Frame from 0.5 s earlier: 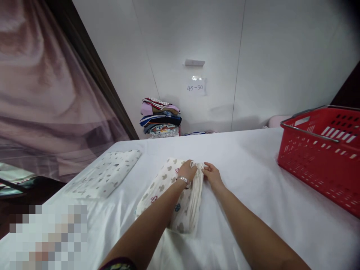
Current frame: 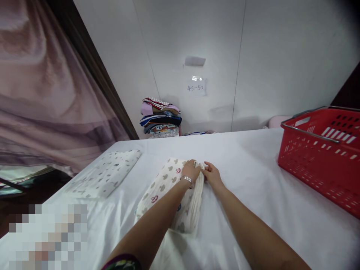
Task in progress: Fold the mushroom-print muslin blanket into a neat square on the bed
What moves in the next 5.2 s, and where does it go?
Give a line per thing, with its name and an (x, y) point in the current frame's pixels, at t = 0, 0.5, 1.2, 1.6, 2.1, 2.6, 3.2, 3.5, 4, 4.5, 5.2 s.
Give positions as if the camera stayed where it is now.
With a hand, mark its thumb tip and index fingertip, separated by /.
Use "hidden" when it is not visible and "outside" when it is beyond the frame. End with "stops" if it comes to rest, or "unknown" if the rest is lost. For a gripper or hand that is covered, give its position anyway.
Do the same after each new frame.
mushroom-print muslin blanket: (173, 192) (173, 191) (173, 191) (173, 191) (174, 190) (181, 190) (186, 188) stops
left hand: (198, 167)/(197, 164) (198, 165)/(197, 164) (196, 165)/(195, 163) (199, 163)/(195, 159) (201, 172)/(203, 167) (169, 178)/(163, 170) (177, 176)/(175, 170) (155, 202)/(156, 192) (159, 203)/(158, 192) (158, 201)/(159, 196) (159, 201)/(159, 199)
right hand: (201, 169)/(203, 163) (203, 168)/(205, 163) (203, 168)/(205, 163) (203, 165)/(205, 162) (201, 168)/(205, 161) (202, 169)/(206, 161) (202, 172)/(209, 161) (208, 168)/(216, 158) (186, 202)/(182, 187) (196, 217)/(183, 206) (209, 220)/(190, 208)

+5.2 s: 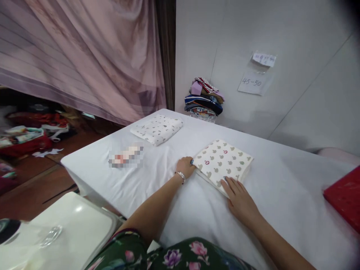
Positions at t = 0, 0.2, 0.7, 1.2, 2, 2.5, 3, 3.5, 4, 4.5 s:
mushroom-print muslin blanket: (222, 164) (222, 163) (220, 176) (222, 176) (219, 177) (219, 177) stops
left hand: (194, 165)/(193, 163) (194, 165)/(193, 163) (193, 190)/(192, 184) (221, 188)/(218, 172) (217, 157)/(214, 149) unknown
right hand: (234, 197)/(221, 181) (238, 195)/(223, 181) (250, 216)/(231, 201) (224, 166)/(230, 154) (217, 166)/(225, 158) unknown

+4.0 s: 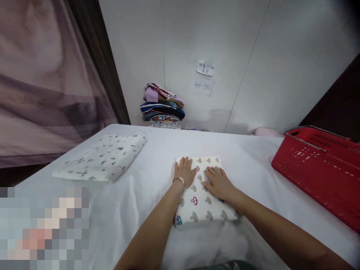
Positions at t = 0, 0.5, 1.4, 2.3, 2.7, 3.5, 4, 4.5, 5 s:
mushroom-print muslin blanket: (202, 189) (201, 188) (205, 186) (206, 188) (194, 182) (185, 181) (184, 181) (195, 180) (249, 204)
left hand: (197, 168)/(192, 160) (196, 167)/(191, 160) (208, 198)/(202, 182) (188, 182)/(177, 173) (179, 168)/(174, 154) (183, 213)/(192, 198) (182, 210)/(194, 197) (193, 207)/(201, 193) (224, 199)/(219, 184)
right hand: (204, 183)/(204, 172) (221, 205)/(220, 189) (209, 167)/(212, 158) (232, 194)/(235, 182) (222, 201)/(225, 188) (216, 166)/(218, 161) (207, 167)/(206, 159) (221, 160)/(218, 151) (233, 149)/(227, 145)

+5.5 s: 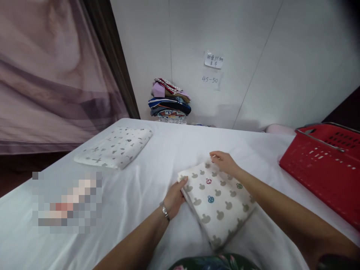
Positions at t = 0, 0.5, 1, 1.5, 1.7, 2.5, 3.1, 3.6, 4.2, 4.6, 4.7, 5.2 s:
mushroom-print muslin blanket: (218, 200) (220, 198) (217, 200) (217, 199) (217, 200) (217, 198) (217, 200) (216, 198) (215, 196) (197, 171) stops
left hand: (189, 178)/(192, 179) (191, 180)/(188, 177) (190, 180)/(188, 177) (184, 177)/(187, 177) (183, 177)/(186, 177) (183, 173)/(185, 175) (183, 174)/(185, 178) (187, 174)/(184, 174) (187, 172)/(183, 170) unknown
right hand: (212, 158)/(209, 154) (203, 186)/(198, 173) (196, 176)/(185, 170) (192, 176)/(184, 177) (190, 180)/(184, 176) (184, 178)/(175, 171) (202, 163)/(200, 160) (194, 175)/(192, 165) (225, 168)/(226, 163) (215, 157)/(220, 154) (217, 158)/(222, 156) (222, 172)/(221, 168)

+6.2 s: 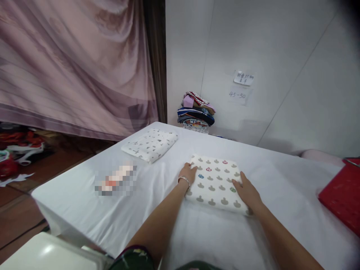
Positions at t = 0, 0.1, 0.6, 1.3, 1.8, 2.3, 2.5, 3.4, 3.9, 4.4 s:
mushroom-print muslin blanket: (215, 181) (216, 182) (215, 182) (214, 182) (215, 182) (217, 181) (216, 181) (201, 180) stops
left hand: (195, 167)/(191, 166) (195, 168)/(190, 166) (193, 166)/(191, 167) (208, 168)/(200, 159) (208, 168)/(201, 159) (197, 167)/(189, 166) (198, 167)/(191, 170) (207, 194)/(207, 183) (212, 240)/(217, 203) (226, 195)/(221, 178)
right hand: (235, 181)/(241, 173) (235, 181)/(241, 172) (216, 177)/(218, 168) (216, 177)/(217, 169) (220, 170)/(223, 163) (241, 187)/(247, 181) (242, 187)/(245, 183) (234, 184)/(239, 182) (225, 171)/(225, 173) (227, 172)/(225, 168)

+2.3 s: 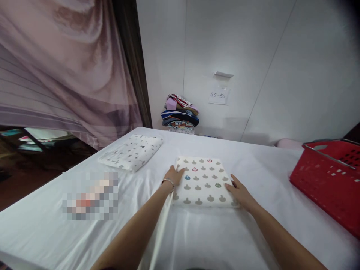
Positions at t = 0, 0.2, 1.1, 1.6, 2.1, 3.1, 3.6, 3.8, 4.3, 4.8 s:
mushroom-print muslin blanket: (204, 181) (203, 181) (187, 182) (188, 181) (187, 182) (192, 185) (207, 185) (225, 187) (223, 184) (222, 186)
left hand: (183, 169)/(176, 169) (184, 170)/(178, 174) (194, 195)/(194, 184) (202, 240)/(205, 202) (212, 192)/(207, 177) (173, 165)/(167, 162) (181, 173)/(177, 180) (198, 185)/(193, 192) (201, 172)/(195, 173) (209, 171)/(204, 162)
right hand: (226, 182)/(232, 175) (227, 182)/(230, 178) (219, 181)/(225, 177) (211, 169)/(211, 171) (212, 170)/(211, 166) (214, 173)/(212, 169) (225, 166)/(225, 161) (237, 163)/(239, 157) (212, 190)/(210, 178) (213, 188)/(210, 177)

